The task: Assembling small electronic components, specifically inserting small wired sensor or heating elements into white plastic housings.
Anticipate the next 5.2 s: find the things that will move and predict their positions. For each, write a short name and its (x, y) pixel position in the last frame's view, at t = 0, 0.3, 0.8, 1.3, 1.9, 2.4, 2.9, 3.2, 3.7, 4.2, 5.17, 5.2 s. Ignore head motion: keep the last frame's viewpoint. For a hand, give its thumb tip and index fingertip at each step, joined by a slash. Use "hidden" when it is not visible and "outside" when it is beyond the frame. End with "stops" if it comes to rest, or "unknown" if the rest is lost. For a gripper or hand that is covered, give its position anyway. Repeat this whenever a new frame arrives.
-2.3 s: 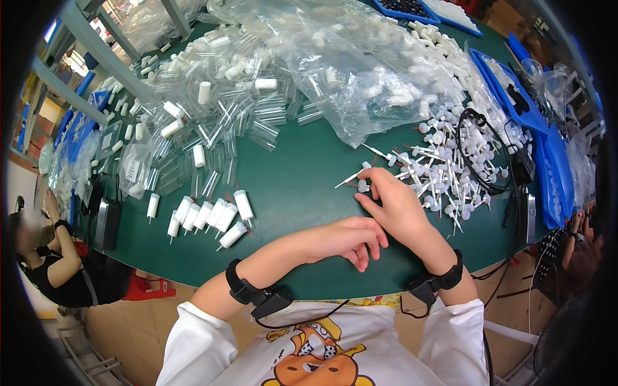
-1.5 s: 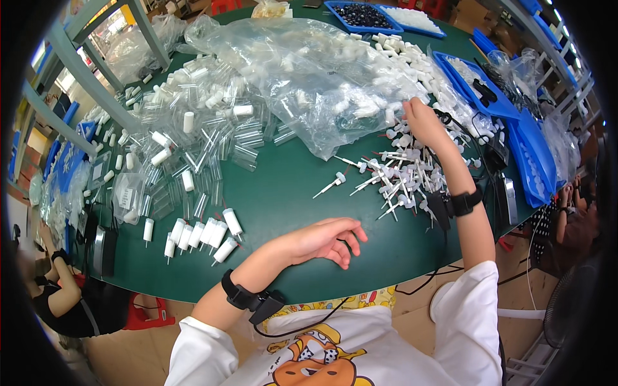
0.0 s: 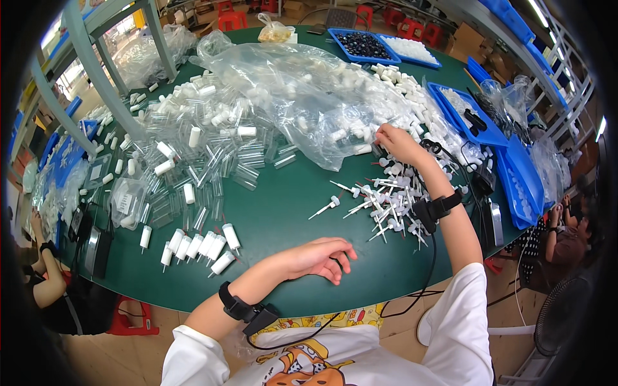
white capped probe with red wires: hidden hidden (344, 201) (349, 202) (352, 198) (334, 217) (332, 221) (333, 223) (337, 217) (335, 217) stops
pair of white cylindrical inserts: hidden hidden (328, 200) (326, 204) (331, 208) (333, 225) (337, 233) (340, 234) (341, 228) (339, 227) (333, 229) (333, 229)
left hand: (347, 246)/(354, 259) (349, 246)/(355, 258) (319, 201)/(322, 197) (321, 206)/(325, 197) (325, 206)/(332, 197) (328, 215)/(329, 208) (333, 225)/(333, 218) (334, 225)/(339, 216) (335, 222)/(340, 215) (331, 218)/(339, 213) (332, 221)/(330, 206) (332, 221)/(330, 206)
right hand: (378, 134)/(381, 137) (396, 125)/(396, 126) (350, 203)/(339, 188) (357, 193)/(340, 192) (356, 196)/(347, 184) (336, 215)/(330, 206) (333, 219)/(329, 209) (333, 219)/(331, 211) (338, 212)/(333, 205) (336, 214)/(331, 208) (342, 207)/(331, 206) (343, 207)/(331, 206)

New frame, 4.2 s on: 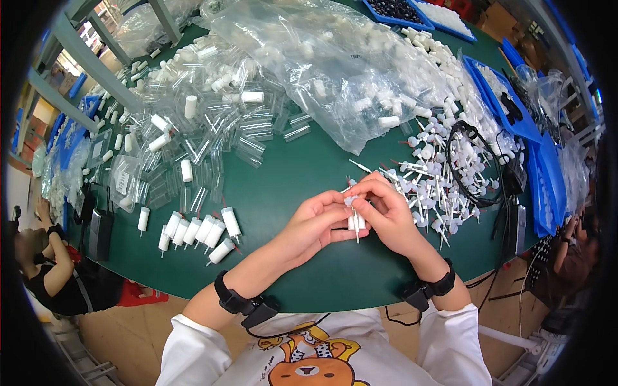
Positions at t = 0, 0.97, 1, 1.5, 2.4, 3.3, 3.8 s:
white capped probe with red wires: (352, 207) (348, 206) (348, 206) (350, 202) (365, 187) (361, 195) (382, 200)
pair of white cylindrical inserts: (356, 220) (349, 220) (349, 220) (348, 217) (355, 195) (354, 209) (366, 198)
clear plastic tube housing: (248, 157) (248, 157) (248, 157) (248, 157) (248, 157) (299, 179) (332, 192)
left hand: (347, 208)/(357, 202) (348, 212)/(348, 192) (348, 212)/(347, 191) (343, 209)/(343, 194) (326, 182)/(328, 175) (304, 185)/(296, 175) (327, 203)/(337, 190)
right hand: (353, 204)/(349, 196) (362, 196)/(349, 192) (363, 196)/(349, 192) (360, 202)/(348, 193) (357, 203)/(358, 183) (359, 208)/(355, 194) (365, 210)/(374, 190)

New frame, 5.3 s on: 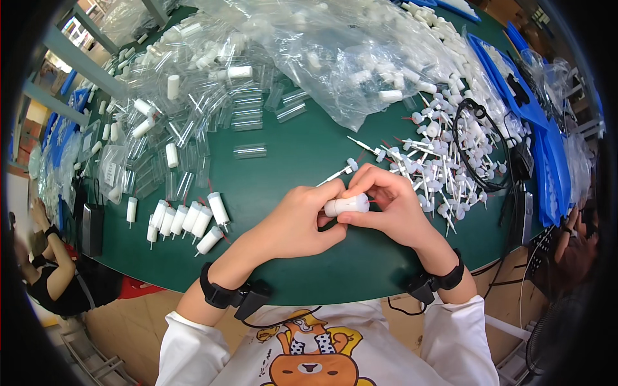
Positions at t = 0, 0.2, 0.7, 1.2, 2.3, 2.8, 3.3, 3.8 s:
white capped probe with red wires: (358, 203) (357, 203) (358, 177) (350, 177) (350, 178) (349, 182) (335, 192) (327, 178)
pair of white cylindrical inserts: (343, 206) (341, 206) (346, 192) (343, 195) (342, 196) (342, 199) (329, 207) (322, 197)
clear plastic tube housing: (334, 207) (337, 207) (345, 195) (342, 199) (342, 199) (342, 203) (329, 209) (323, 199)
left hand: (343, 227)/(341, 209) (340, 231)/(349, 206) (336, 177)/(357, 193) (334, 174)/(357, 194) (338, 179)/(359, 193) (341, 185)/(365, 194) (327, 183)/(346, 200) (322, 168)/(339, 176)
right hand: (345, 219)/(348, 199) (344, 221)/(345, 199) (358, 191)/(356, 162) (361, 185)/(351, 163) (357, 190)/(349, 166) (356, 193)/(351, 169) (342, 214)/(337, 180) (334, 215)/(348, 155)

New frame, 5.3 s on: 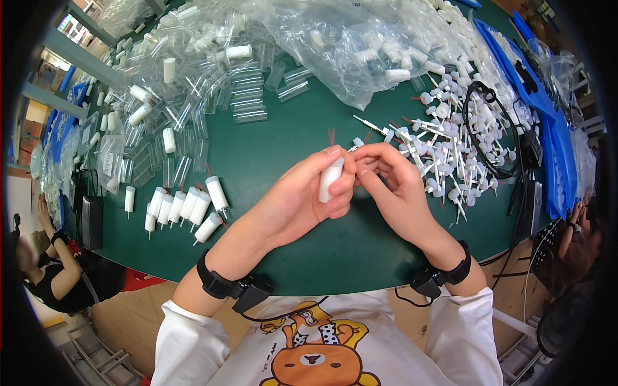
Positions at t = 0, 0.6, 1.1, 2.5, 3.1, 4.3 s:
white capped probe with red wires: (334, 163) (318, 171) (329, 163) (336, 172) (339, 170) (343, 167)
pair of white cylindrical inserts: (329, 184) (315, 179) (326, 186) (333, 189) (336, 197) (343, 190)
clear plastic tube housing: (329, 186) (315, 181) (326, 187) (333, 191) (336, 199) (343, 192)
left hand: (334, 146)/(346, 171) (328, 154)/(338, 162) (318, 134)/(343, 164) (339, 154)/(354, 168) (347, 162)/(355, 178) (337, 147)/(364, 161)
right hand: (360, 171)/(354, 158) (358, 175)/(351, 162) (358, 174)/(351, 164) (360, 173)/(352, 162) (360, 170)/(352, 162) (362, 171)/(352, 171)

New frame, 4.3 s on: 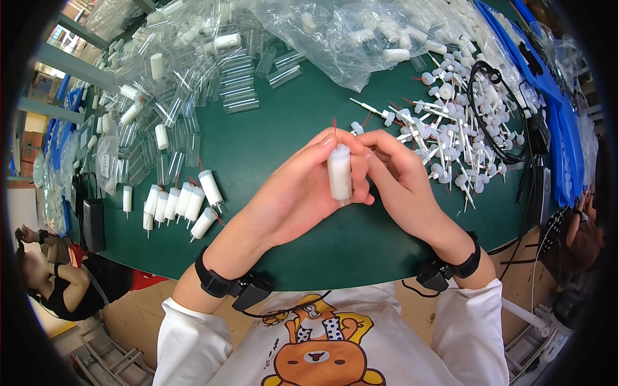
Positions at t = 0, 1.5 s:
pair of white cylindrical inserts: (340, 179) (340, 191)
clear plastic tube housing: (340, 181) (340, 194)
left hand: (331, 132)/(362, 146) (343, 168)/(357, 157)

